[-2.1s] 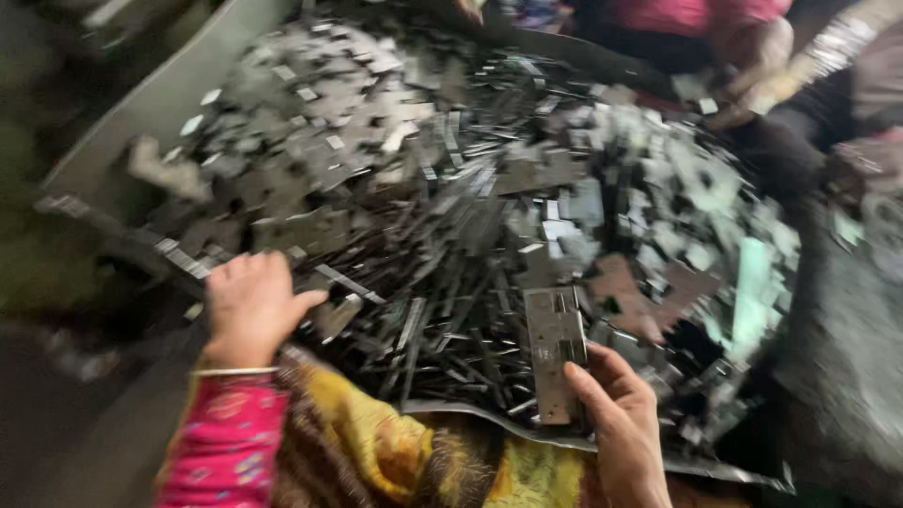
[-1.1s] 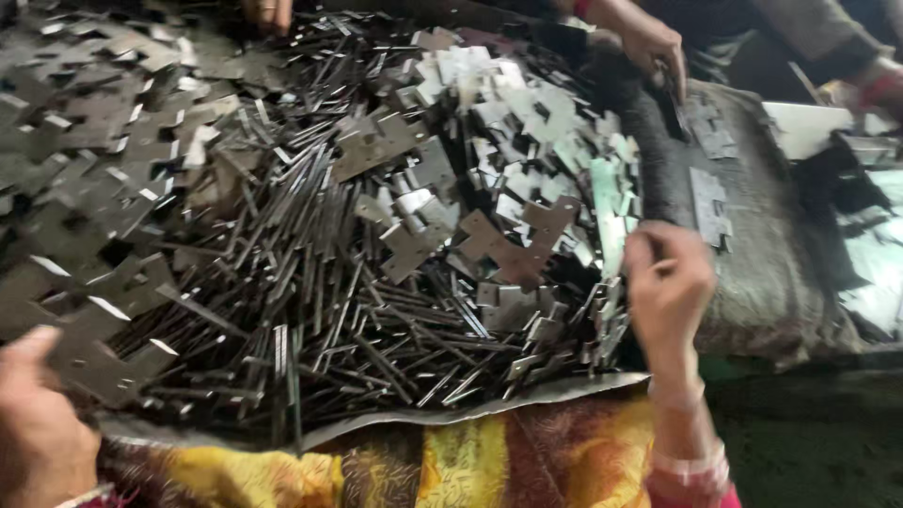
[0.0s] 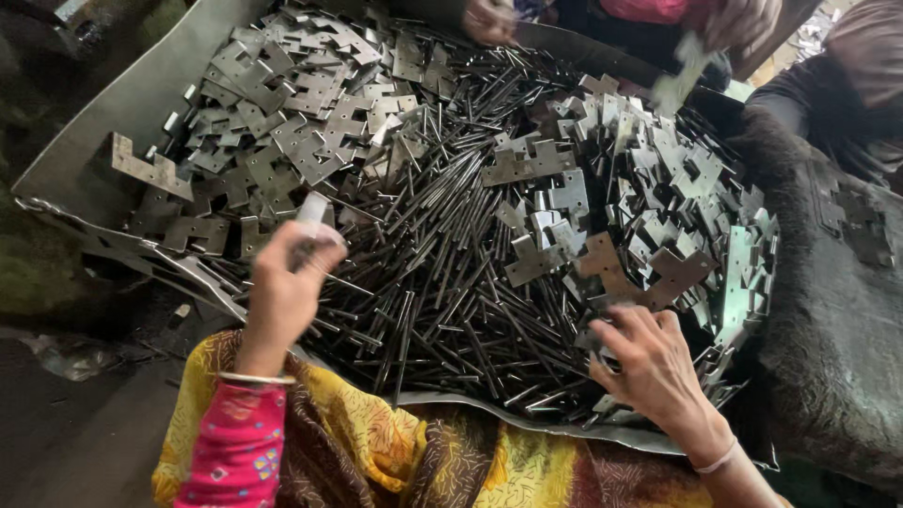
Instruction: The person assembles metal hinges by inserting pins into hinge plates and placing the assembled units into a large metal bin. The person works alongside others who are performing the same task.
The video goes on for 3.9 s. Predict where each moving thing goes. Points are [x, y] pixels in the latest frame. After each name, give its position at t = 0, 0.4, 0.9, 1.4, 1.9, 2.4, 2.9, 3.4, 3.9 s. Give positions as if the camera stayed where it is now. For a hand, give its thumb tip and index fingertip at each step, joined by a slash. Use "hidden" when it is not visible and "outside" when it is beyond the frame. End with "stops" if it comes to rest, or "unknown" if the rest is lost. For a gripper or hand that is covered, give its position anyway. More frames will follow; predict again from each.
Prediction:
notched steel hinge plate: [310, 226] [343, 276] [474, 346] [472, 344] [512, 333] [876, 282] outside hidden hidden
notched steel hinge plate: [601, 325] [591, 287] [494, 358] [479, 344] [517, 334] [884, 284] outside hidden hidden
notched steel hinge plate: hidden hidden hidden hidden hidden [278, 228] [292, 204] [297, 217] [353, 276]
notched steel hinge plate: hidden hidden [569, 298] [569, 298] [569, 298] [569, 298] [569, 298] [552, 311] [569, 320]
left hand: [339, 246]/[337, 241] [346, 244]/[371, 244] [451, 293]/[499, 310] [475, 294]/[496, 303] [295, 237]/[307, 219] [307, 227]/[301, 198] [307, 273]/[315, 205] [334, 247]/[331, 244] [346, 300]/[343, 277]
right hand: [593, 361]/[599, 319] [641, 296]/[641, 293] [483, 294]/[491, 275] [496, 366]/[492, 345] [533, 356]/[526, 343] [887, 305]/outside [756, 305]/[767, 295] [576, 332]/[569, 297] [566, 326]/[572, 304]

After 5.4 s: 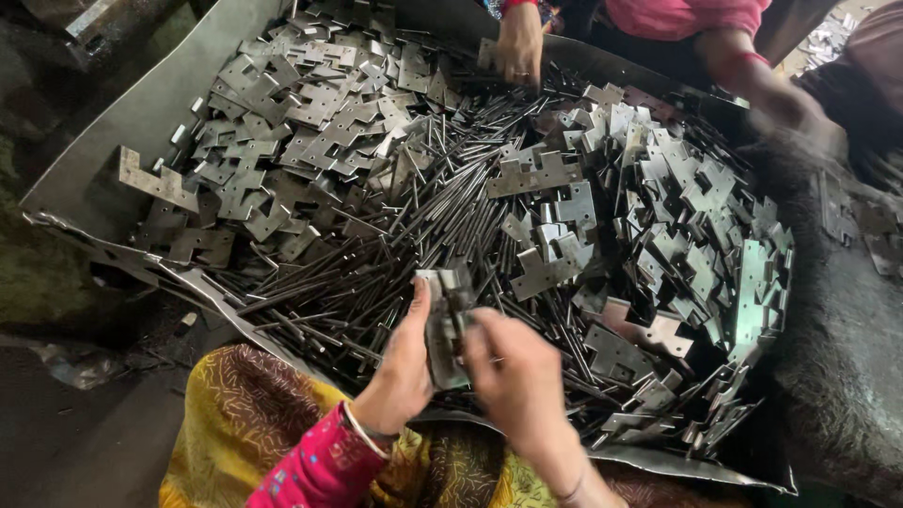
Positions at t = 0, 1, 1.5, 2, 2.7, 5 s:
notched steel hinge plate: [442, 327] [510, 360] [865, 292] [900, 310] hidden hidden
notched steel hinge plate: [459, 325] [515, 360] [873, 295] outside hidden hidden
bunch of steel hinge plates: hidden hidden hidden hidden [309, 136] [371, 109]
left hand: [420, 283]/[466, 297] [264, 230]/[248, 211] unknown
right hand: [466, 338]/[471, 317] [531, 377]/[525, 362] [871, 332]/[878, 331] [864, 336]/[888, 342] [472, 404]/[486, 371] unknown

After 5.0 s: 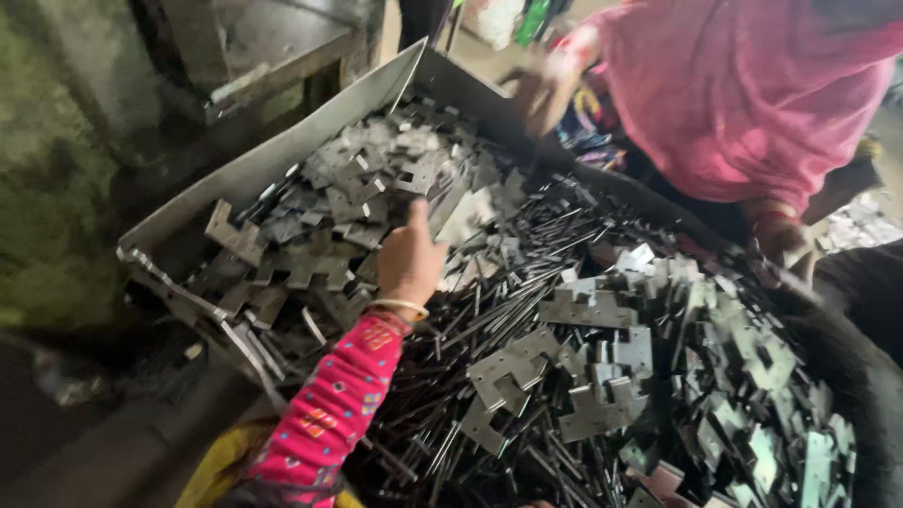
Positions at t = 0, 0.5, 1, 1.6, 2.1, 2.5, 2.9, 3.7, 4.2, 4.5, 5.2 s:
bunch of steel hinge plates: [451, 205] [442, 214] [410, 220] [404, 259] [497, 404] stops
notched steel hinge plate: hidden hidden hidden hidden [424, 334] [354, 288] [385, 328] [371, 386] [325, 301] [468, 419] [536, 476]
notched steel hinge plate: hidden hidden hidden hidden hidden hidden hidden [672, 369] [669, 481] [600, 477] [544, 478]
thin steel hinge pin: hidden hidden hidden hidden hidden hidden hidden [375, 397] [353, 306] [480, 414] [560, 465]
left hand: [441, 244]/[418, 208] [433, 236]/[406, 222] [382, 225]/[373, 210] [339, 265]/[330, 244] [422, 308]/[415, 309] [324, 248]/[344, 243] [354, 267]/[373, 258] [335, 379]/[355, 370] [335, 273]/[356, 277] [454, 375]/[481, 384] [494, 378]/[505, 363]

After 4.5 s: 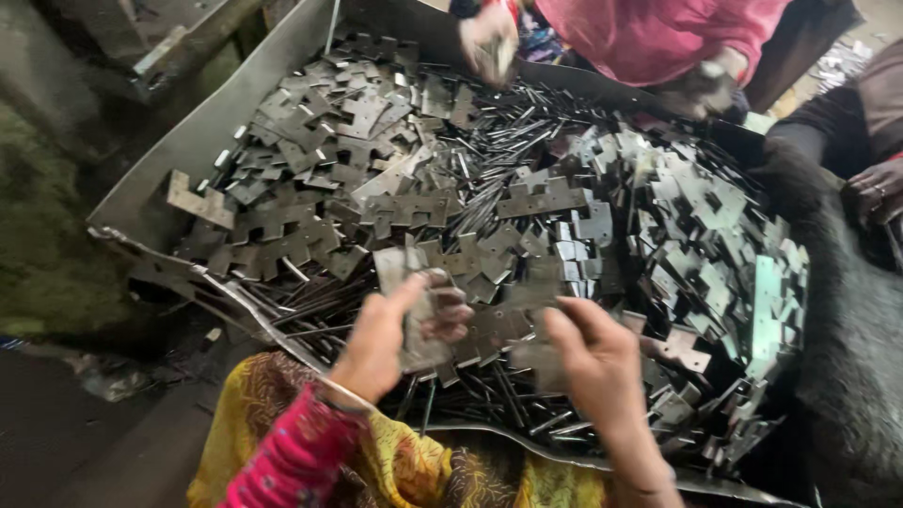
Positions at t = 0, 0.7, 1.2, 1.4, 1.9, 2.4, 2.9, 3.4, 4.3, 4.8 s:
notched steel hinge plate: [412, 303] [485, 340] outside [881, 332] [899, 330] hidden hidden hidden hidden hidden
notched steel hinge plate: [536, 325] [492, 340] outside [888, 334] outside hidden hidden hidden hidden hidden
thin steel hinge pin: [420, 296] [504, 325] outside [899, 335] outside hidden hidden hidden hidden hidden
notched steel hinge plate: hidden hidden [318, 242] [306, 237] [230, 242] [319, 267] [310, 264] [388, 293] [480, 335] [829, 267]
notched steel hinge plate: hidden hidden hidden hidden hidden [619, 338] [608, 303] [540, 289] [485, 335] [836, 269]
thin steel hinge pin: hidden hidden hidden hidden hidden hidden hidden [399, 295] [506, 324] [864, 273]
left hand: [411, 281]/[440, 285] [443, 272]/[455, 259] [299, 232]/[294, 216] [289, 230]/[282, 218] [196, 213]/[218, 213] [333, 282]/[320, 271] [328, 268]/[319, 262] [391, 269]/[420, 271] [362, 250]/[350, 239] [295, 245]/[281, 253]
right hand: [552, 317]/[542, 307] [518, 359]/[511, 338] outside [896, 338]/outside [643, 352]/[655, 337] [627, 358]/[630, 346] [637, 348]/[649, 323] [563, 335]/[562, 316] [505, 358]/[502, 338] [807, 312]/[825, 303]

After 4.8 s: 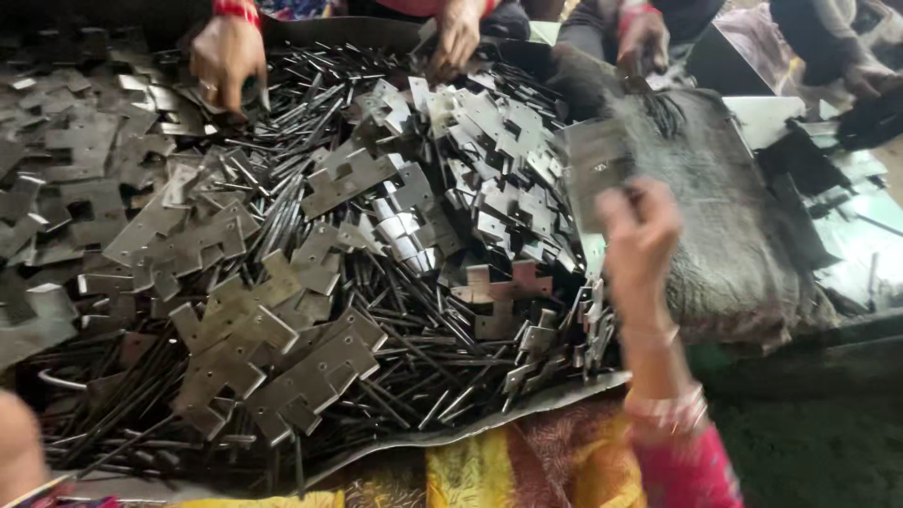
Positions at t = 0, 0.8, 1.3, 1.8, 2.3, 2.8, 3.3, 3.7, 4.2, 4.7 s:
notched steel hinge plate: [600, 169] [666, 200] hidden hidden hidden hidden hidden hidden hidden hidden
notched steel hinge plate: [605, 169] [670, 200] hidden hidden hidden hidden hidden hidden hidden hidden
thin steel hinge pin: [625, 165] [678, 208] hidden hidden hidden hidden hidden hidden hidden hidden
notched steel hinge plate: [31, 325] outside [60, 364] [117, 349] outside [149, 369] [289, 391] [332, 371] [660, 161] [685, 185]
notched steel hinge plate: hidden hidden hidden [416, 323] [418, 324] [421, 336] [301, 389] [337, 369] [666, 162] [689, 185]
thin steel hinge pin: hidden hidden hidden [138, 339] [8, 363] [158, 361] [310, 350] [355, 344] [676, 162] hidden
notched steel hinge plate: hidden hidden hidden hidden hidden hidden hidden hidden [331, 359] [288, 340]
left hand: [66, 345]/[51, 363] outside [98, 376]/[68, 375] [143, 365]/[124, 351] outside [148, 323]/[187, 310] [275, 333]/[322, 320] [282, 348]/[298, 315] [328, 387]/[305, 337] [283, 350]/[257, 344]
right hand: [609, 207]/[619, 193] [473, 293]/[478, 270] [481, 300]/[483, 273] [428, 358]/[434, 292] [430, 368]/[429, 289] [430, 323]/[444, 315] [342, 334]/[343, 325] [375, 375]/[367, 347] [660, 190]/[672, 179] [649, 217]/[666, 204]

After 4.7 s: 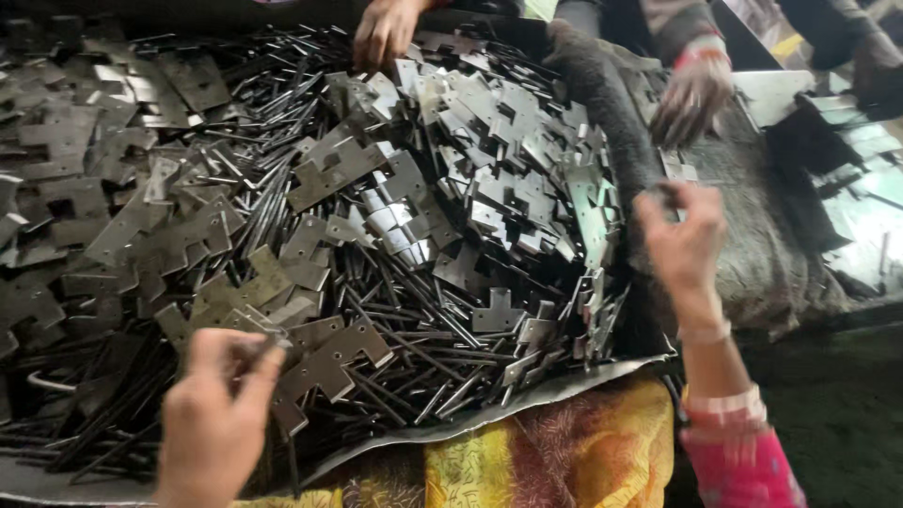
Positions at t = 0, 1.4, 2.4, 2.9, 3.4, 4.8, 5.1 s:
notched steel hinge plate: [265, 346] [230, 362] [544, 256] [703, 192] [706, 188] hidden hidden
notched steel hinge plate: hidden [482, 304] [549, 256] [708, 192] [710, 188] hidden hidden
notched steel hinge plate: hidden hidden hidden [342, 349] [139, 379] [367, 380] [403, 396]
notched steel hinge plate: hidden hidden hidden hidden [524, 314] [503, 291] [427, 390]
left hand: [268, 352]/[241, 347] [250, 330]/[293, 315] [328, 348]/[309, 319] [336, 371]/[312, 345] [136, 364]/[156, 356] [369, 340]/[396, 337] [374, 347]/[420, 337]
right hand: [643, 203]/[661, 190] [543, 310]/[539, 303] [572, 286]/[569, 265] [712, 201]/[739, 196] [529, 327]/[535, 288] [533, 243]/[532, 220] [401, 319]/[398, 299]

